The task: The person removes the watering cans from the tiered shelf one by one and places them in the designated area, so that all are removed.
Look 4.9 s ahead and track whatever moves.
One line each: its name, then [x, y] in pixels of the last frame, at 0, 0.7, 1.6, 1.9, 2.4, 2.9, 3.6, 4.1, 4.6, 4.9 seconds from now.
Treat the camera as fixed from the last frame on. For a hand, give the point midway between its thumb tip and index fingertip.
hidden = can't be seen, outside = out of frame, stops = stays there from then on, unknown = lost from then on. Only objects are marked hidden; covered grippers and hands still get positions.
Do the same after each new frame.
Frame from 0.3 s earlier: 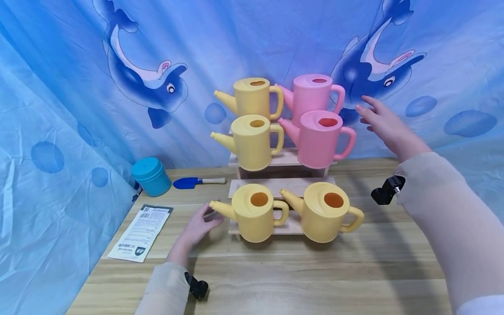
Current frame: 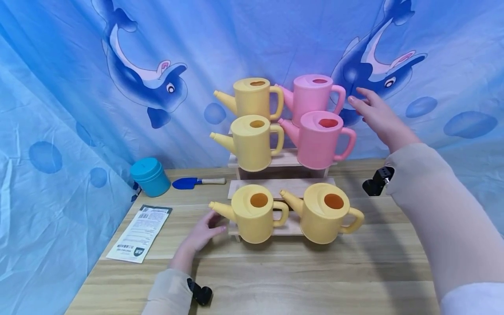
pink watering can: [313, 94] [312, 95] [323, 94] [338, 97] [372, 115] [366, 148] [353, 168] [355, 167] [347, 163] [347, 163]
right hand: [352, 90] [331, 78] [343, 76] [361, 76] [398, 96] [387, 135] [367, 158] [367, 159] [377, 140] [373, 112]

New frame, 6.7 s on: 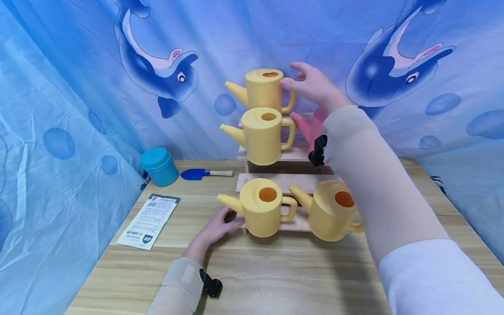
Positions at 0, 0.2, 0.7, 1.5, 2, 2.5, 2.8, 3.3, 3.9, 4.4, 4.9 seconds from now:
yellow watering can: [265, 89] [265, 89] [265, 89] [265, 90] [279, 90] [300, 90] [310, 89] [330, 88] [354, 90] [388, 102] [420, 118]
right hand: [282, 68] [276, 70] [275, 69] [273, 70] [287, 68] [309, 65] [321, 65] [342, 69] [370, 68] [409, 75] [443, 96]

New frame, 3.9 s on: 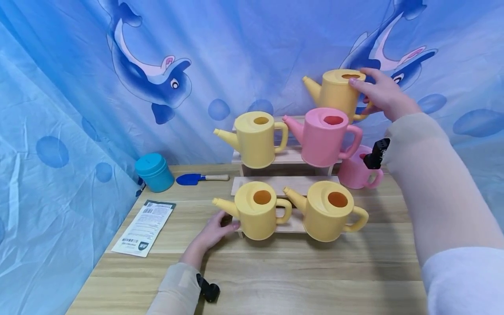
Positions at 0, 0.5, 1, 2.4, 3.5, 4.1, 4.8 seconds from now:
yellow watering can: [341, 93] [372, 106] [403, 119] [400, 167] [400, 174] stops
right hand: [356, 72] [393, 78] [426, 96] [417, 155] [410, 136] [360, 115] [339, 114]

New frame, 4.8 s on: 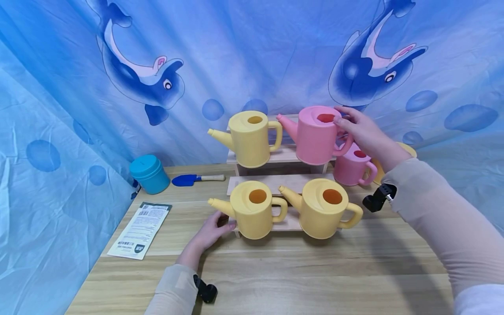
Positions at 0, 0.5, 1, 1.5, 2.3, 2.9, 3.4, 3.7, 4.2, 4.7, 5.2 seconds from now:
pink watering can: [317, 136] [319, 136] [327, 136] [339, 137] [366, 140] [373, 160] [370, 175] [369, 182] [363, 189] [365, 188] [368, 188]
right hand: [332, 112] [333, 115] [340, 116] [353, 115] [385, 119] [394, 141] [390, 159] [388, 166] [382, 175] [383, 179] [385, 171]

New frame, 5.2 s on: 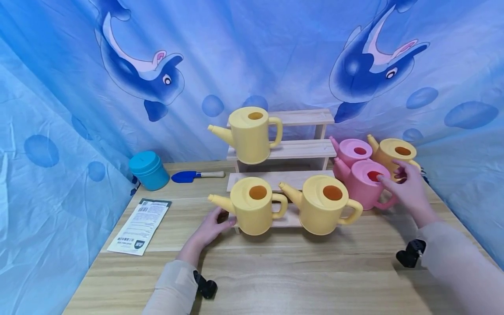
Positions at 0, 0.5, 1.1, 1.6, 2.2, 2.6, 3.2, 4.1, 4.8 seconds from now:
yellow watering can: [250, 135] [250, 135] [250, 135] [250, 135] [250, 135] [250, 135] [256, 136] [280, 135] [303, 134]
right hand: [385, 168] [366, 142] [326, 120] [286, 113] [261, 113] [253, 115] [259, 115] [286, 114] [312, 113]

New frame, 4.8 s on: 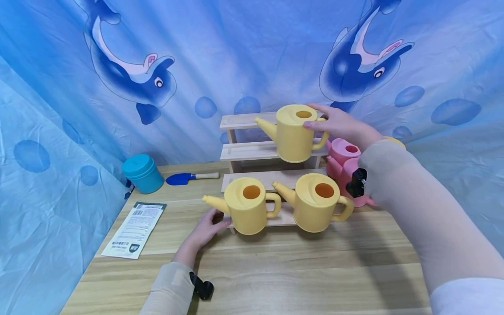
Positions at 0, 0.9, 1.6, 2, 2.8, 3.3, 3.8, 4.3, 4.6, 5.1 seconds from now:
yellow watering can: [295, 134] [321, 133] [362, 133] [393, 142] [410, 170] [404, 184] stops
right hand: [303, 113] [331, 111] [379, 109] [417, 119] [435, 155] [425, 172] [425, 175] [425, 159] [399, 149] [354, 154]

